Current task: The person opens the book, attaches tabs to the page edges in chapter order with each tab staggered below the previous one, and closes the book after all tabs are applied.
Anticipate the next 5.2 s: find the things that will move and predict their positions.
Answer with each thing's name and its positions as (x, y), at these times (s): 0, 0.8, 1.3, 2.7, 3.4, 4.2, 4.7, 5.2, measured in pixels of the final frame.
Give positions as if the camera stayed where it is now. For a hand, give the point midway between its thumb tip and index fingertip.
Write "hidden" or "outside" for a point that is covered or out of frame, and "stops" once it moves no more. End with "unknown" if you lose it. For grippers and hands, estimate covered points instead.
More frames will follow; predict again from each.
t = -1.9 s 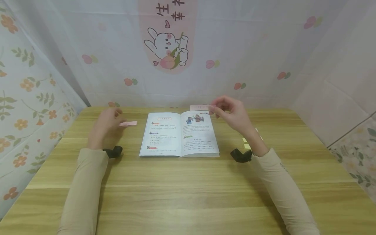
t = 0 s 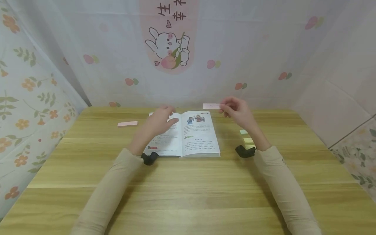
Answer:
pink sticky tab: (212, 106) (216, 110) (216, 113) (215, 121) stops
left hand: (179, 116) (191, 129) (194, 130) (207, 129) stops
right hand: (224, 106) (226, 108) (227, 111) (225, 118) (224, 118) (224, 115) (216, 124) (216, 124)

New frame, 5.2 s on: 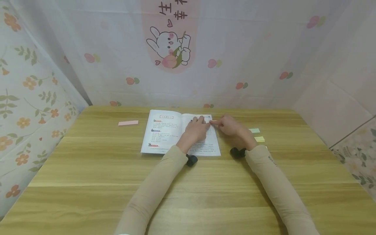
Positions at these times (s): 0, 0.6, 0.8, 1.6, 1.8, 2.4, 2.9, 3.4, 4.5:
left hand: (210, 127) (210, 128) (210, 128) (208, 130) (208, 131) (206, 129) (201, 130) (193, 133) (172, 146)
right hand: (216, 124) (216, 123) (216, 123) (215, 123) (213, 122) (209, 120) (209, 123) (210, 130) (213, 146)

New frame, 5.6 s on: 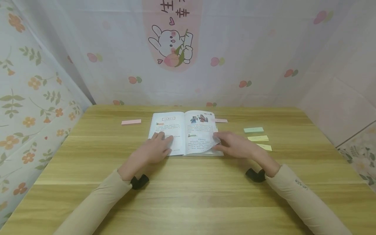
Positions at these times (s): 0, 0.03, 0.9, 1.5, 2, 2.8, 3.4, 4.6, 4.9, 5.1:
pink sticky tab: (220, 121) (220, 121) (221, 114) (222, 115) (221, 113) (222, 112) (222, 112) (218, 102) (216, 99) (214, 98)
right hand: (215, 145) (215, 145) (215, 140) (215, 141) (215, 139) (216, 138) (218, 132) (218, 131) (217, 129) (216, 128)

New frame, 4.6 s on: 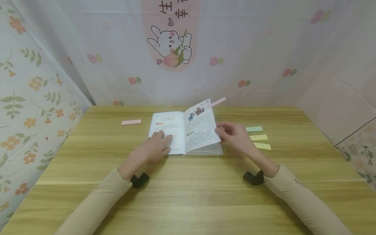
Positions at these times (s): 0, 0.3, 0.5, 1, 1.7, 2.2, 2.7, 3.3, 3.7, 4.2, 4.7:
pink sticky tab: (217, 102) (215, 99) (213, 98) (210, 95) (207, 92) (203, 90) (198, 90) hidden hidden hidden (175, 89)
left hand: (171, 145) (172, 143) (175, 140) (181, 132) (190, 123) (196, 116) (200, 112) (193, 116) (188, 114) (183, 115) (177, 118)
right hand: (217, 130) (216, 128) (215, 128) (213, 126) (209, 120) (205, 119) (200, 120) (196, 122) (191, 126) (185, 131) (184, 133)

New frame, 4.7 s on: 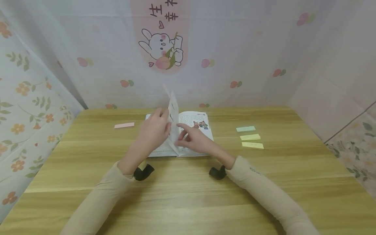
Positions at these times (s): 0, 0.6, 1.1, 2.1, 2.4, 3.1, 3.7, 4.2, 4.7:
pink sticky tab: (167, 91) (154, 95) (143, 103) (139, 122) stops
left hand: (169, 120) (158, 123) (151, 131) (151, 143) (153, 142) (158, 143) unknown
right hand: (177, 134) (176, 136) (175, 137) (172, 139) (171, 139) (173, 137) (175, 129) (174, 120) (174, 125)

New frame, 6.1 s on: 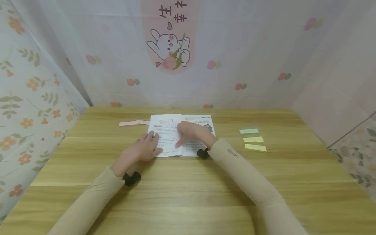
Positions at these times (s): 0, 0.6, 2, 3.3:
right hand: (181, 143) (179, 143) (185, 154) (180, 145)

